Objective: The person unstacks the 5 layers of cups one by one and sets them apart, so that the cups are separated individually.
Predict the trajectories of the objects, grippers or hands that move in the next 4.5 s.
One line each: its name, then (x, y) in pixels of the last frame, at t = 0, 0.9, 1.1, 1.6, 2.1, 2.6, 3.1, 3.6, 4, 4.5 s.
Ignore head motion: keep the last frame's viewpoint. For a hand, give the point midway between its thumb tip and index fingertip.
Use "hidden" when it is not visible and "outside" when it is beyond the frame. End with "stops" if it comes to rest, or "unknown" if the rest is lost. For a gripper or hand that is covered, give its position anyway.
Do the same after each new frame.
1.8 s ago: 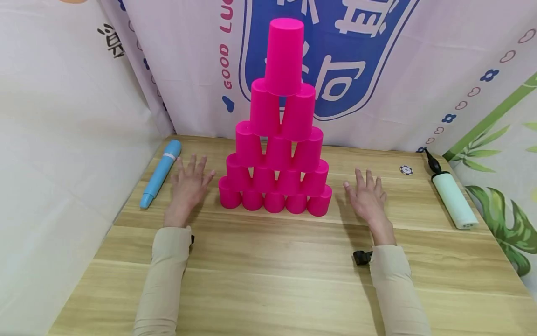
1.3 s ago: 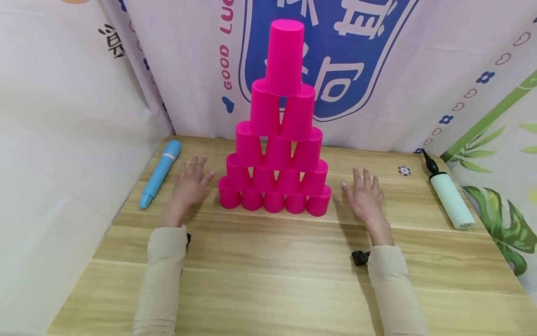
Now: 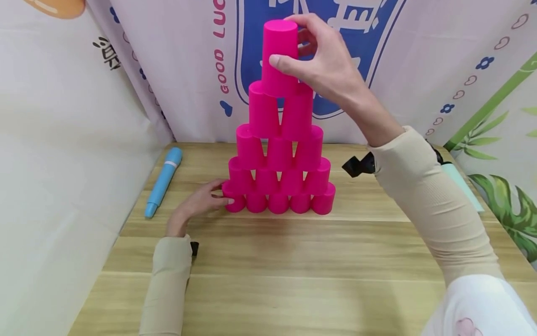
pink plastic cup: (280, 58) (364, 80) (372, 114) (373, 155) (374, 159) (365, 160) stops
pink plastic cup: (297, 116) (297, 116) (297, 116) (297, 116) (297, 116) (297, 116) (296, 112) (318, 103) (356, 103) (386, 134)
right hand: (272, 45) (363, 69) (368, 104) (370, 147) (372, 152) (342, 90) (287, 101) (312, 93) (350, 92) (382, 123)

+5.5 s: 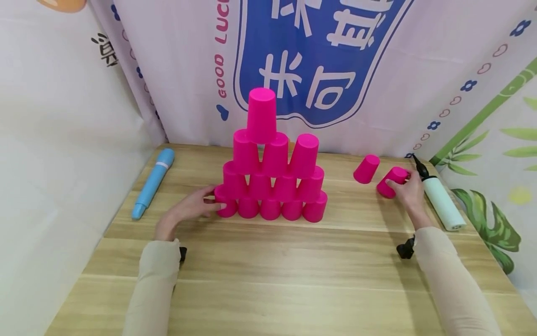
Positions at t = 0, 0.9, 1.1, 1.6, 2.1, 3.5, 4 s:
pink plastic cup: (262, 115) (262, 115) (262, 115) (262, 115) (304, 97) (372, 183) (373, 184)
right hand: (389, 174) (308, 101) (273, 99) (258, 105) (302, 89) (371, 175) (371, 178)

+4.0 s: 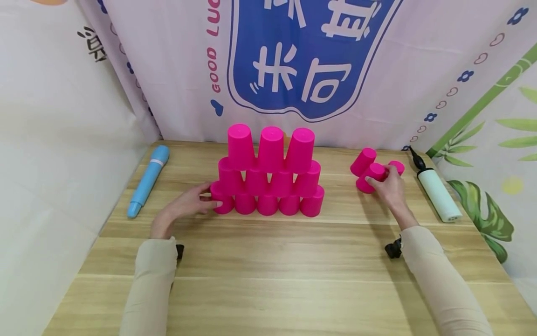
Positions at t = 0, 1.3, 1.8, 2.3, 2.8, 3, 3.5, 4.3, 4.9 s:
pink plastic cup: (300, 150) (300, 149) (330, 141) (379, 159) (394, 179) (393, 184) (390, 189) stops
right hand: (368, 172) (295, 142) (326, 134) (376, 150) (393, 170) (391, 175) (388, 181) (342, 141) (263, 139)

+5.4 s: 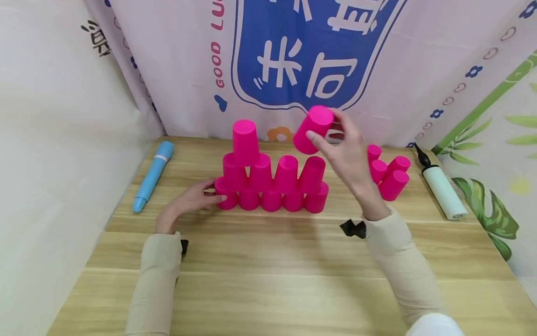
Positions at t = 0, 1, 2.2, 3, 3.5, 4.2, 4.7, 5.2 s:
pink plastic cup: (313, 130) (440, 171) (418, 192) stops
pink plastic cup: (246, 143) (246, 143) (246, 143) (258, 131) (344, 128) (350, 161) stops
right hand: (308, 123) (438, 164) (315, 137) (253, 120) (338, 117) (346, 154) (321, 141) (304, 164)

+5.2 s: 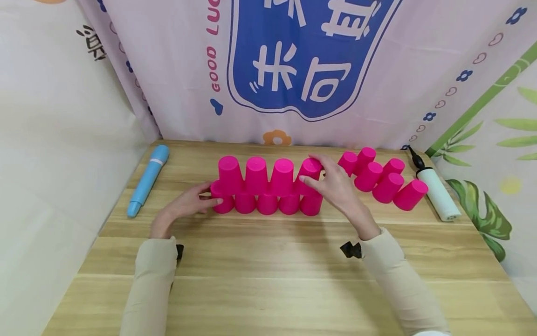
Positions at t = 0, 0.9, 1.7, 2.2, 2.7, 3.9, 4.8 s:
pink plastic cup: (307, 175) (348, 178) (349, 182) (345, 181) stops
pink plastic cup: (282, 176) (282, 176) (282, 176) (282, 176) (282, 176) (362, 178) (368, 193)
right hand: (299, 166) (343, 167) (345, 170) (292, 158) (275, 169) (357, 168) (365, 185)

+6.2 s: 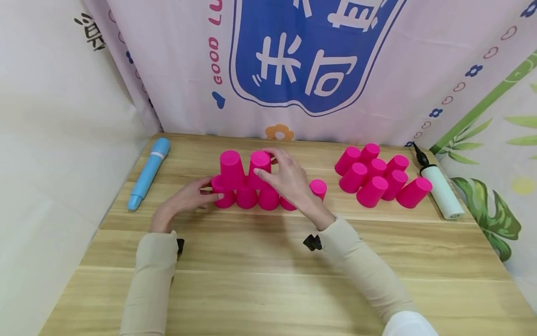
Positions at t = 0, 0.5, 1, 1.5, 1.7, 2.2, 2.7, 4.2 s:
pink plastic cup: (259, 170) (328, 149) (332, 165) stops
pink plastic cup: (232, 169) (232, 169) (232, 169) (232, 169) (232, 169) (232, 169) (232, 169) (351, 174)
right hand: (254, 161) (323, 143) (329, 155) (327, 161) (329, 161) (258, 149) (223, 161) (348, 164)

